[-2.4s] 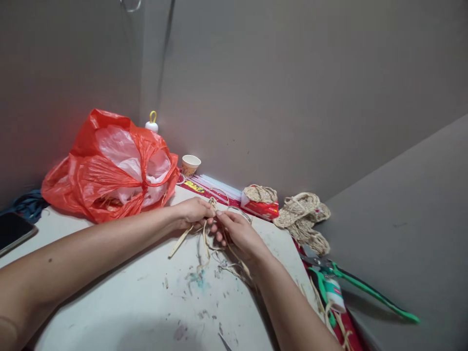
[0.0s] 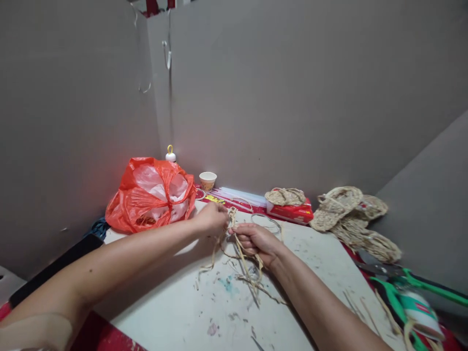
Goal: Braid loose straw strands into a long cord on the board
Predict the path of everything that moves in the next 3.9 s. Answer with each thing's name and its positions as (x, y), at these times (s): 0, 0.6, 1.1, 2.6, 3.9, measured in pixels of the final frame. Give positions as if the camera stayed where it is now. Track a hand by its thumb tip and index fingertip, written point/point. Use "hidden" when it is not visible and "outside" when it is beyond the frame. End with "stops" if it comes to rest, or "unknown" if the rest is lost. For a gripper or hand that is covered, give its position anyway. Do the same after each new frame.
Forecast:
left hand: (228, 218)/(230, 217) (236, 228)/(236, 236) (238, 228)/(229, 232) (236, 227)/(229, 229) (235, 228)/(233, 230)
right hand: (233, 231)/(235, 232) (236, 232)/(239, 236) (234, 235)/(236, 240) (349, 257)/(369, 276) (315, 332)/outside

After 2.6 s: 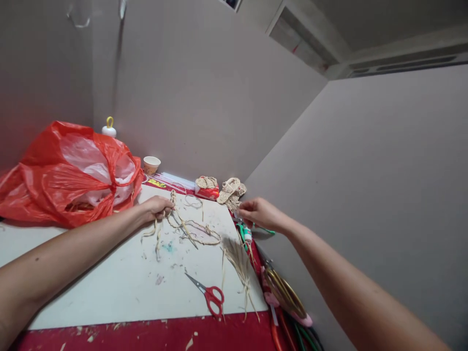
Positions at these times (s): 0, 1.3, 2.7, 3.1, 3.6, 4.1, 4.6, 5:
loose straw strand: hidden (219, 280) (166, 233) (172, 234) (181, 235) (194, 233) (183, 238) (185, 242)
right hand: (236, 214)/(242, 221) (218, 258)/(222, 265) (172, 212)/(173, 218) (171, 211)/(173, 217) (180, 203)/(180, 205) (173, 206)/(174, 213) (175, 196)/(179, 200) (175, 196)/(176, 199)

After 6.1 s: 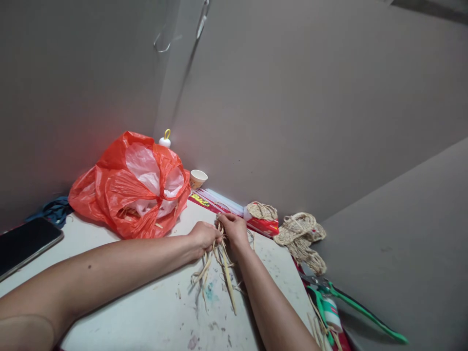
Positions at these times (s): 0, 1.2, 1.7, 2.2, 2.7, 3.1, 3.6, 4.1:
braided straw cord: (219, 232) (218, 234) (217, 234) (217, 232) (217, 229) (219, 228) (223, 230) (227, 227)
loose straw strand: (228, 281) (228, 284) (227, 283) (222, 281) (251, 278) (241, 275) (228, 277) (231, 274)
right hand: (219, 214)/(217, 217) (216, 217)/(216, 216) (214, 217)/(215, 217) (221, 231)/(222, 239) unknown

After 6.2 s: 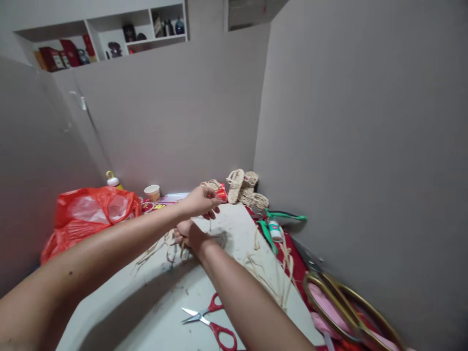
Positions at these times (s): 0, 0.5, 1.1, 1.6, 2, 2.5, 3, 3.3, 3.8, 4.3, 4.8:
loose straw strand: (210, 224) (178, 241) (180, 240) (181, 247) (184, 252) (181, 255) hidden hidden hidden hidden hidden
left hand: (216, 206)/(216, 205) (168, 224)/(171, 224) (173, 228)/(172, 231) (173, 232)/(173, 236) (175, 233)/(174, 238) (174, 233)/(173, 237) (173, 232)/(172, 234) (175, 233)/(172, 235) (174, 231)/(171, 234) (173, 228)/(172, 233) (170, 233)/(175, 235)

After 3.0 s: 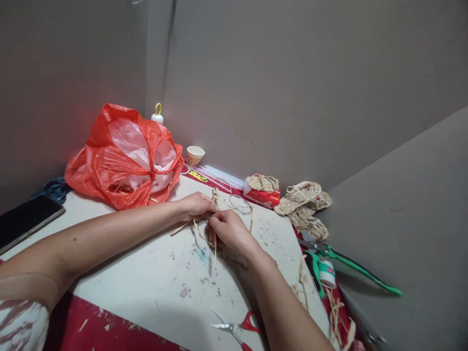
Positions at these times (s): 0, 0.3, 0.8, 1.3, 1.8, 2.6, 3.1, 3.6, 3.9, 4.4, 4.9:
left hand: (218, 212)/(217, 214) (219, 213)/(216, 214) (219, 210)/(216, 213) (222, 208)/(219, 214) (213, 210)/(217, 214) (215, 218)/(217, 218) (223, 211)/(220, 217) (221, 215)/(220, 222) (220, 215)/(216, 219) stops
right hand: (210, 224)/(208, 232) (205, 228)/(210, 238) (218, 204)/(217, 213) (217, 204)/(222, 217) (216, 210)/(220, 215) (216, 212)/(223, 215) (222, 213)/(223, 218) (220, 217)/(219, 225) (223, 218)/(225, 227) (216, 221)/(213, 230) (229, 208)/(233, 225)

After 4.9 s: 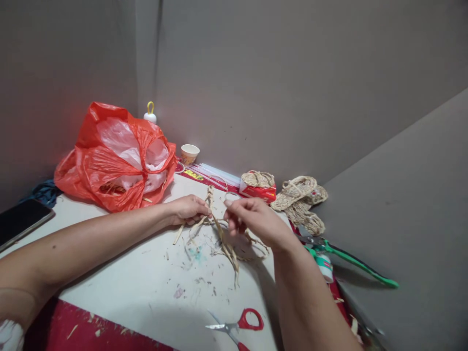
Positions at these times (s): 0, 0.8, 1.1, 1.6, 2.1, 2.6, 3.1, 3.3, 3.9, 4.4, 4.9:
long straw strand: hidden hidden hidden (334, 319) (376, 306) (320, 320) (293, 250) (280, 215) (291, 271) (250, 251) (250, 251)
red-handled scissors: (235, 329) (235, 329) (235, 329) (235, 329) (235, 329) (235, 329) (235, 329) (235, 329) (235, 329) (242, 333) (244, 254)
right hand: (222, 205)/(226, 222) (266, 134)/(268, 147) (301, 109)/(299, 124) (312, 286)/(329, 295) (344, 250)/(333, 253) (308, 225)/(296, 222) unknown

